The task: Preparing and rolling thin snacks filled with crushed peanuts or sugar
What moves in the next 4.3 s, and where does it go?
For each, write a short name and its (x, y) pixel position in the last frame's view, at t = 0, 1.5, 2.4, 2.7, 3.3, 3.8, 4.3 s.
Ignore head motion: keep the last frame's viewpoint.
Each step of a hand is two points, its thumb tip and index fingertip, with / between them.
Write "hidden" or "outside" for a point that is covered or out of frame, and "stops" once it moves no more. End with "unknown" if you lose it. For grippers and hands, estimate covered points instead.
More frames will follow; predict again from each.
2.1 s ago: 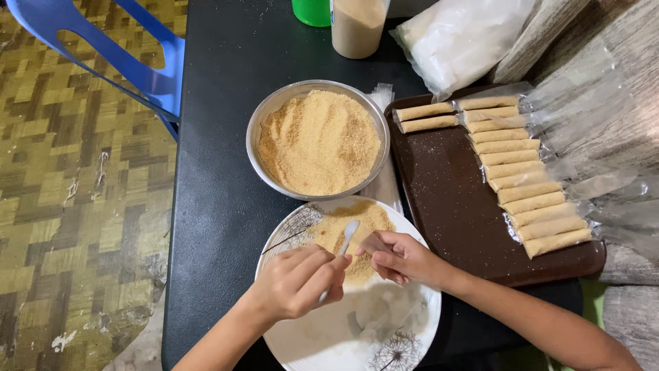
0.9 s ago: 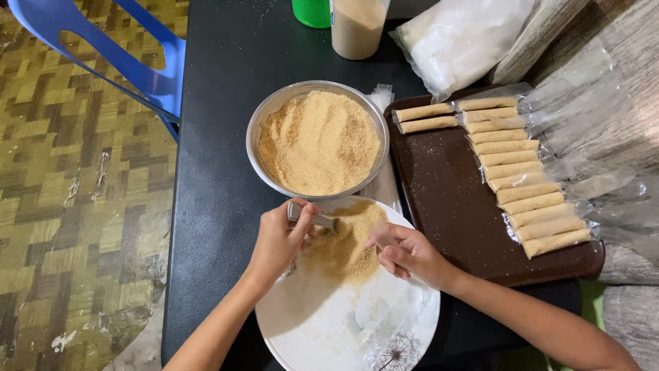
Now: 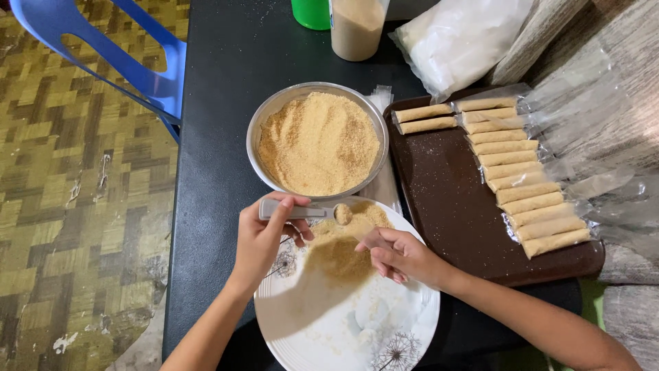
small grey measuring spoon: (306, 212) (345, 254) (344, 223) (331, 229) (356, 237) (345, 230) (320, 225)
narrow clear plastic sleeve: (383, 250) (383, 250) (380, 276) (380, 276) (386, 290) (388, 296) (384, 289)
left hand: (290, 201)/(307, 203) (342, 274)/(346, 263) (336, 238)/(351, 216) (327, 241)/(342, 225) (348, 251)/(359, 236) (343, 246)/(357, 227) (322, 236)/(333, 219)
right hand: (372, 249)/(361, 249) (374, 256)/(357, 251) (370, 295)/(354, 282) (371, 297)/(352, 280) (378, 314)/(361, 296) (384, 323)/(361, 306) (379, 310)/(357, 295)

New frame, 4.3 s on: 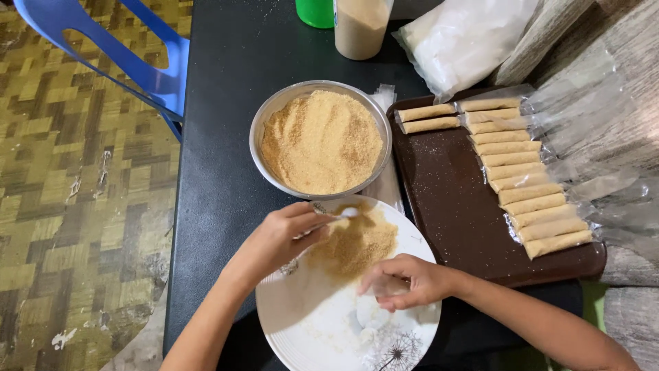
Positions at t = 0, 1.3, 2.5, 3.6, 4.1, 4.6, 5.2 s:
small grey measuring spoon: (324, 222) (318, 211) (335, 241) (306, 216) (326, 228) (316, 210) (325, 231)
narrow clear plastic sleeve: (387, 286) (395, 257) stops
left hand: (326, 232)/(337, 215) (309, 207)/(314, 225) (334, 247)/(327, 249) (304, 215)/(305, 218) (324, 223)/(320, 242) (305, 203)/(301, 234) (318, 228)/(316, 255)
right hand: (382, 307)/(361, 292) (384, 233)/(366, 245) (381, 244)/(363, 247) (394, 251)/(374, 251) (386, 239)/(369, 245) (384, 238)/(364, 243) (385, 242)/(362, 246)

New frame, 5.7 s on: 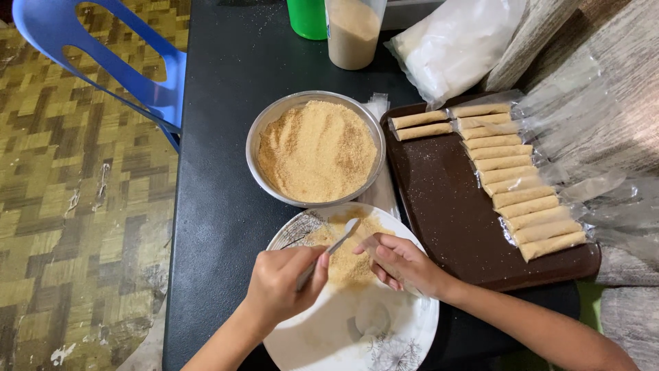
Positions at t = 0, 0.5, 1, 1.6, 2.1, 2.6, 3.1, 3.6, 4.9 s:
small grey measuring spoon: (329, 251) (342, 256) (318, 245) (333, 232) (329, 236) (312, 228) (323, 249) (336, 251) (317, 238)
left hand: (325, 259)/(326, 254) (341, 271)/(334, 262) (311, 251)/(322, 236) (336, 238)/(343, 230) (319, 222)/(332, 229) (298, 217)/(315, 217) (317, 250)/(328, 240) (328, 266)/(335, 250) (310, 228)/(323, 224)
right hand: (379, 249)/(358, 253) (380, 248)/(356, 252) (387, 258)/(363, 255) (397, 248)/(372, 251) (390, 246)/(368, 249) (381, 246)/(361, 253) (380, 249)/(357, 255) (380, 250)/(358, 254) (403, 252)/(377, 253)

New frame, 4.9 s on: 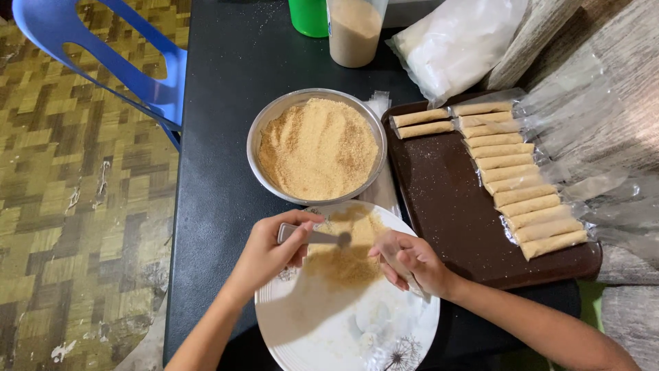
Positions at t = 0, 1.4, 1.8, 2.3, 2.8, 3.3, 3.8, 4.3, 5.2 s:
small grey measuring spoon: (316, 237) (327, 234) (329, 243) (344, 254) (360, 260) (361, 258) (317, 279) (320, 239) (318, 299)
left hand: (309, 227)/(321, 224) (309, 213)/(315, 229) (318, 222)/(324, 236) (333, 237)/(333, 250) (353, 248)/(355, 262) (349, 244)/(358, 257) (312, 256)/(314, 270) (304, 216)/(307, 234) (324, 274)/(307, 289)

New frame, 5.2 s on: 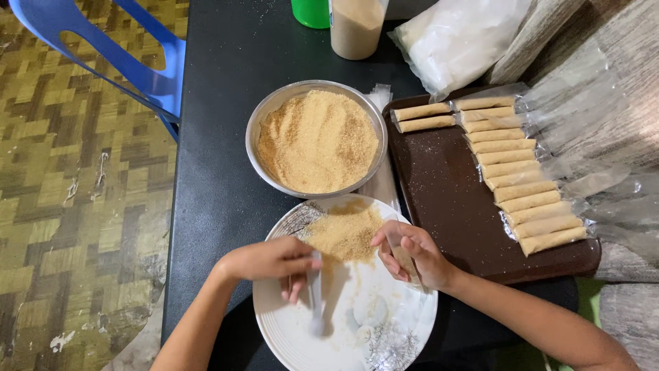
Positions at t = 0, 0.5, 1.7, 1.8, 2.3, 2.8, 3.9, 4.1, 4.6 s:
small grey measuring spoon: (316, 292) (307, 280) (347, 292) (358, 282) (322, 270) (311, 234) (310, 225) (313, 224) (320, 229)
left hand: (322, 266)/(305, 281) (306, 251)/(303, 266) (342, 265)/(348, 275) (351, 259)/(356, 268) (314, 243)/(318, 257) (300, 218)/(303, 233) (305, 234)/(310, 222) (308, 229)/(315, 214) (318, 237)/(322, 222)
right hand: (403, 243)/(376, 245) (406, 236)/(376, 242) (405, 238)/(375, 244) (406, 237)/(376, 242) (406, 236)/(377, 241) (406, 235)/(376, 242) (393, 227)/(369, 241) (390, 229)/(367, 243) (386, 234)/(367, 242)

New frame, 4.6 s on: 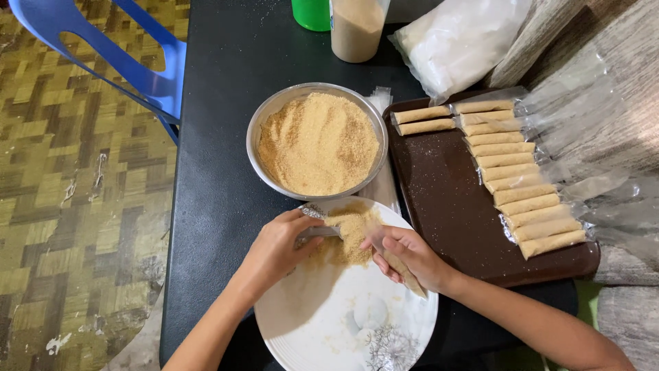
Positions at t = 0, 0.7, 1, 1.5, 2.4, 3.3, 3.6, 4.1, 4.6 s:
small grey measuring spoon: (320, 232) (311, 222) (314, 227) (321, 234) (330, 240) (339, 244) (341, 245) (318, 228) (320, 230)
left hand: (318, 240)/(322, 225) (307, 233)/(310, 213) (312, 236)/(312, 218) (315, 241)/(317, 222) (323, 254)/(324, 237) (323, 263)/(331, 247) (327, 264)/(334, 250) (312, 239)/(319, 226) (316, 238)/(324, 226)
right hand: (386, 237)/(367, 245) (373, 249)/(354, 252) (371, 251)/(353, 253) (372, 252)/(352, 254) (375, 249)/(353, 251) (376, 250)/(354, 251) (377, 251)/(354, 250) (384, 259)/(359, 254) (375, 257)/(357, 251)

